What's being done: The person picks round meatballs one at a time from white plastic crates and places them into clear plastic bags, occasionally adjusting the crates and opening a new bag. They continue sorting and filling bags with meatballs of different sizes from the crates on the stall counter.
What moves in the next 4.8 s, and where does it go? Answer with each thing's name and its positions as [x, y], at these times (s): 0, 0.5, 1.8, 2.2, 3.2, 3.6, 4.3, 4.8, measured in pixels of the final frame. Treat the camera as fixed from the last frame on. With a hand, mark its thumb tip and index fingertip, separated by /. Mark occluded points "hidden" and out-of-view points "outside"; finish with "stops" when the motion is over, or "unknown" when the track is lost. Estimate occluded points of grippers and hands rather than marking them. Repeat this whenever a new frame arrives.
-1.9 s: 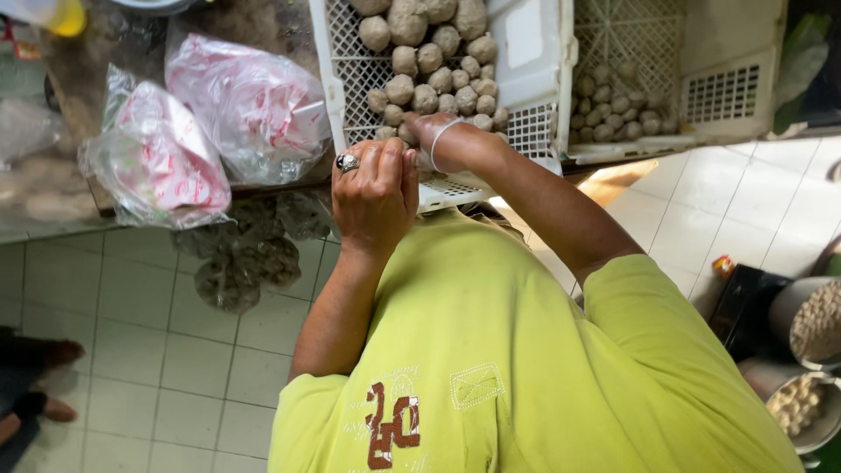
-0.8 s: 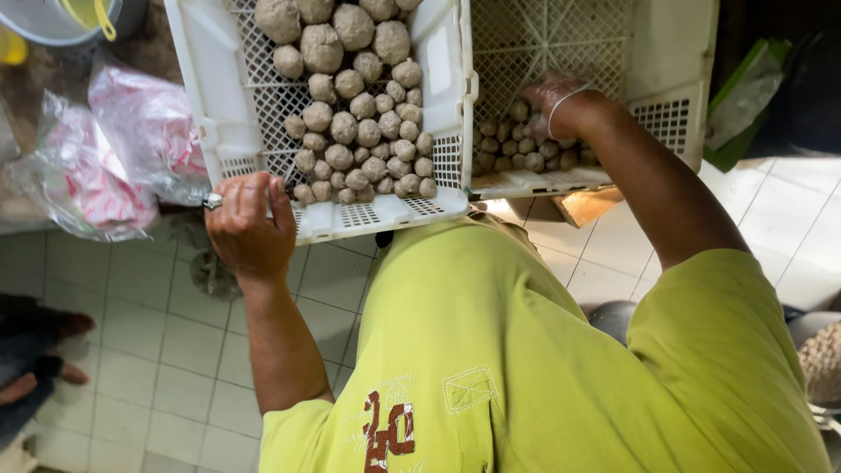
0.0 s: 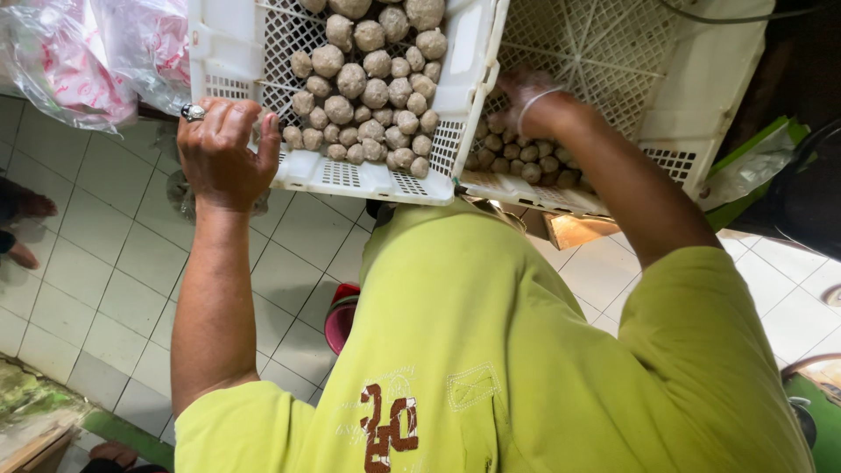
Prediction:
white plastic crate of mixed-size meatballs: [344, 68] [351, 59] [356, 45] [358, 43] [356, 54] [350, 76] [365, 21] outside
left hand: [266, 117]/[255, 120] [273, 118]/[260, 120] [271, 118]/[258, 117] [270, 115]/[257, 116] [270, 117]/[258, 121] [269, 123]/[258, 127] [298, 96]/[289, 99] [330, 97]/[319, 94]
right hand: [494, 119]/[497, 80] [523, 144]/[525, 112] outside outside [555, 107]/[566, 74] [532, 180]/[523, 144] [532, 149]/[535, 124] outside

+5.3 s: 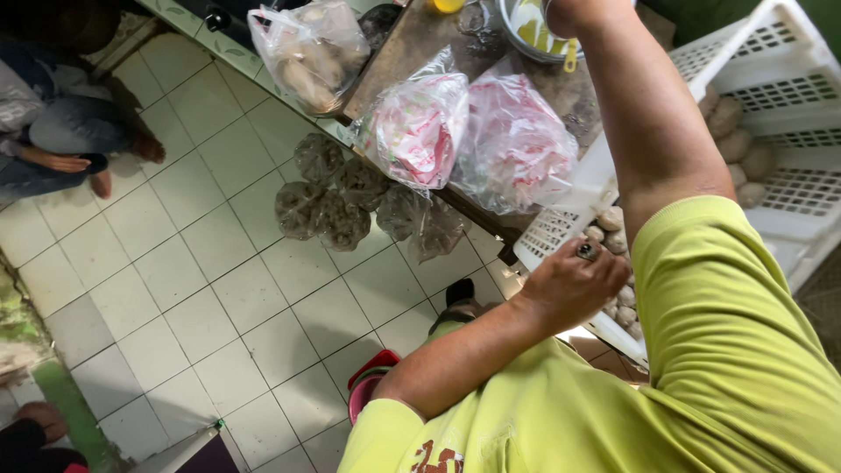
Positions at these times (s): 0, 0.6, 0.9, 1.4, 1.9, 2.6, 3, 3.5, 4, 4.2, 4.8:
white plastic crate of mixed-size meatballs: [690, 177] [683, 189] [701, 214] [624, 235] [627, 234] [625, 227] [629, 227] [624, 225] [627, 230] [629, 231] [645, 217]
left hand: [609, 276]/[607, 269] [603, 257]/[599, 254] [605, 264]/[590, 262] [581, 259]/[573, 249] [583, 254]/[575, 251] [579, 255]/[567, 253] [581, 255]/[571, 250] [583, 254]/[572, 248] [585, 254]/[574, 249] [587, 252]/[575, 249] [656, 339]/[636, 324]
right hand: [545, 42]/[549, 33] outside [820, 222]/[777, 222] [693, 364]/[694, 328] [702, 329]/[712, 301] [764, 331]/[784, 311] [726, 364]/[711, 340] [709, 375]/[737, 353] [733, 393]/[752, 388] [721, 378]/[737, 368] [700, 342]/[691, 308]

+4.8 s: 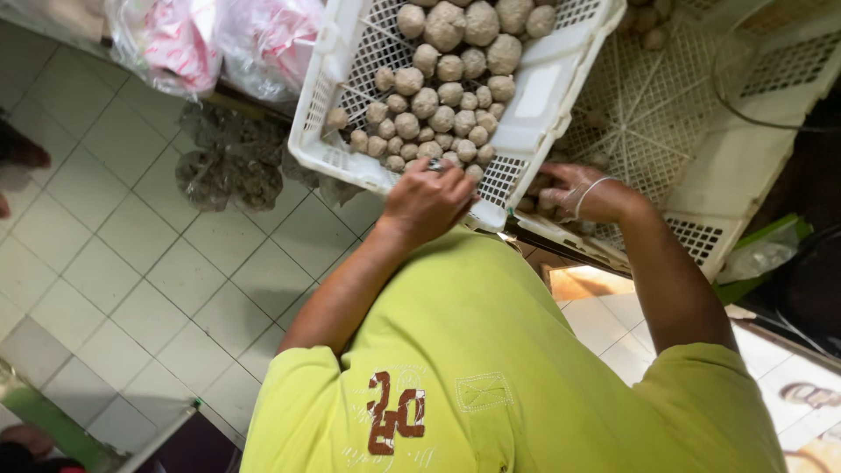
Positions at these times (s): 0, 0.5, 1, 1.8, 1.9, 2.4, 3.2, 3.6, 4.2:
white plastic crate of mixed-size meatballs: [456, 76] [473, 51] [460, 37] [459, 74] stops
left hand: [475, 194]/[458, 185] [479, 190]/[460, 185] [445, 188]/[446, 179] [308, 72]/[291, 39] [324, 54]/[301, 15] [322, 51]/[301, 14] [300, 42]/[283, 23] [282, 86]/[264, 59] [389, 183]/[391, 184]
right hand: [545, 193]/[543, 165] [551, 136]/[562, 102] [552, 196]/[556, 177] [612, 178]/[622, 178] [611, 179]/[621, 181] [608, 181]/[616, 180] [599, 184]/[606, 185] [603, 196]/[608, 192] [611, 199]/[614, 194]

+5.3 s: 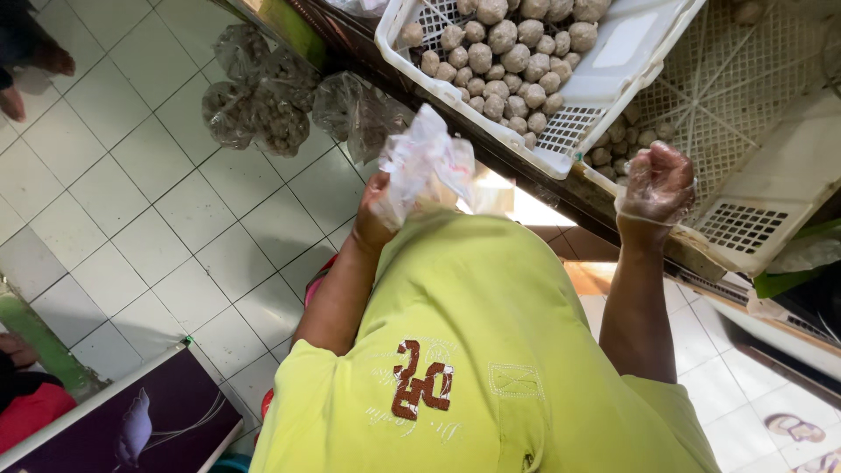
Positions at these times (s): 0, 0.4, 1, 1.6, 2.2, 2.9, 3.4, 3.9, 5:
white plastic crate of mixed-size meatballs: [545, 26] [545, 26] [545, 26] [545, 26] [545, 26] [545, 26] [553, 14] [563, 1] outside
clear plastic bag with red print: [423, 164] [510, 175] [520, 187] [499, 196] [502, 181] [360, 193] [425, 134] [416, 133] [413, 134]
left hand: [397, 190]/[414, 158] [470, 204]/[473, 194] [428, 142]/[429, 139] [476, 195]/[482, 188] [522, 246]/[512, 194] [354, 167]/[354, 174] [402, 95]/[388, 56] [401, 80]/[388, 53] [420, 70]/[403, 38]
right hand: [632, 154]/[652, 145] [521, 183]/[541, 144] [615, 174]/[617, 156] [555, 178]/[553, 163] [521, 193]/[521, 180] [644, 177]/[660, 171] [637, 188]/[654, 183] [535, 81]/[546, 52] outside

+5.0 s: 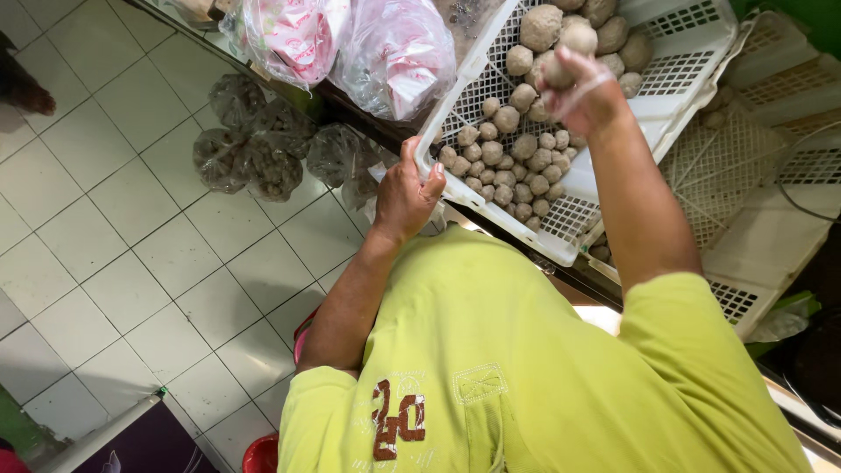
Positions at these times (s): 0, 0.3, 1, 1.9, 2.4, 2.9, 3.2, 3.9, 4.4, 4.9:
clear plastic bag with red print: [431, 221] [432, 220] [433, 221] [430, 218] [431, 211] [441, 207] [437, 204] [433, 206] stops
large round meatball: [577, 38] [561, 17] hidden hidden hidden hidden hidden hidden hidden hidden
medium round meatball: hidden hidden hidden hidden [541, 130] [540, 127] [543, 130] [571, 15] hidden hidden
right hand: [559, 44]/[555, 47] outside [508, 139]/[505, 122] [507, 38]/[519, 2] [566, 72]/[573, 65] [542, 143]/[528, 136] [539, 146]/[532, 128] [562, 3]/outside [578, 132]/[578, 121] [536, 135]/[543, 111]

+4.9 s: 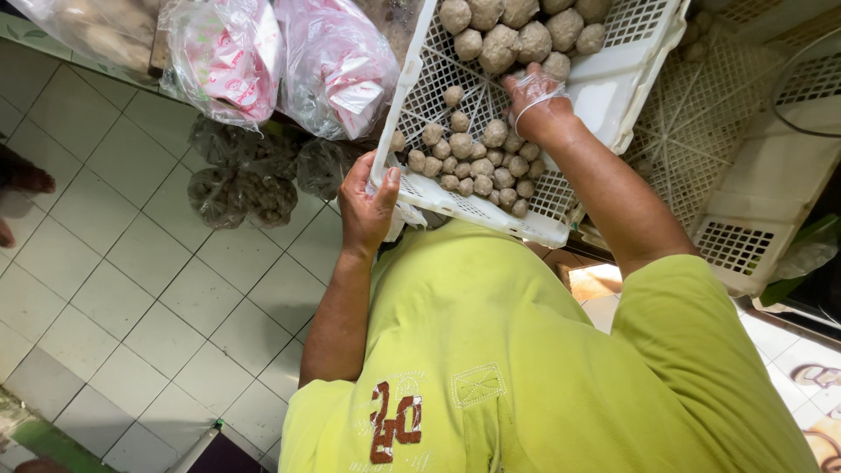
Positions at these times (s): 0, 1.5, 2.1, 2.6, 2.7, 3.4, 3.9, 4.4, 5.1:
right hand: [505, 109]/[507, 83] [530, 77]/[527, 79] [503, 137]/[481, 128] [477, 157]/[455, 133] [471, 158]/[460, 131] [438, 51]/[450, 20] [481, 64]/[491, 61] [504, 96]/[501, 81] [520, 164]/[504, 144]

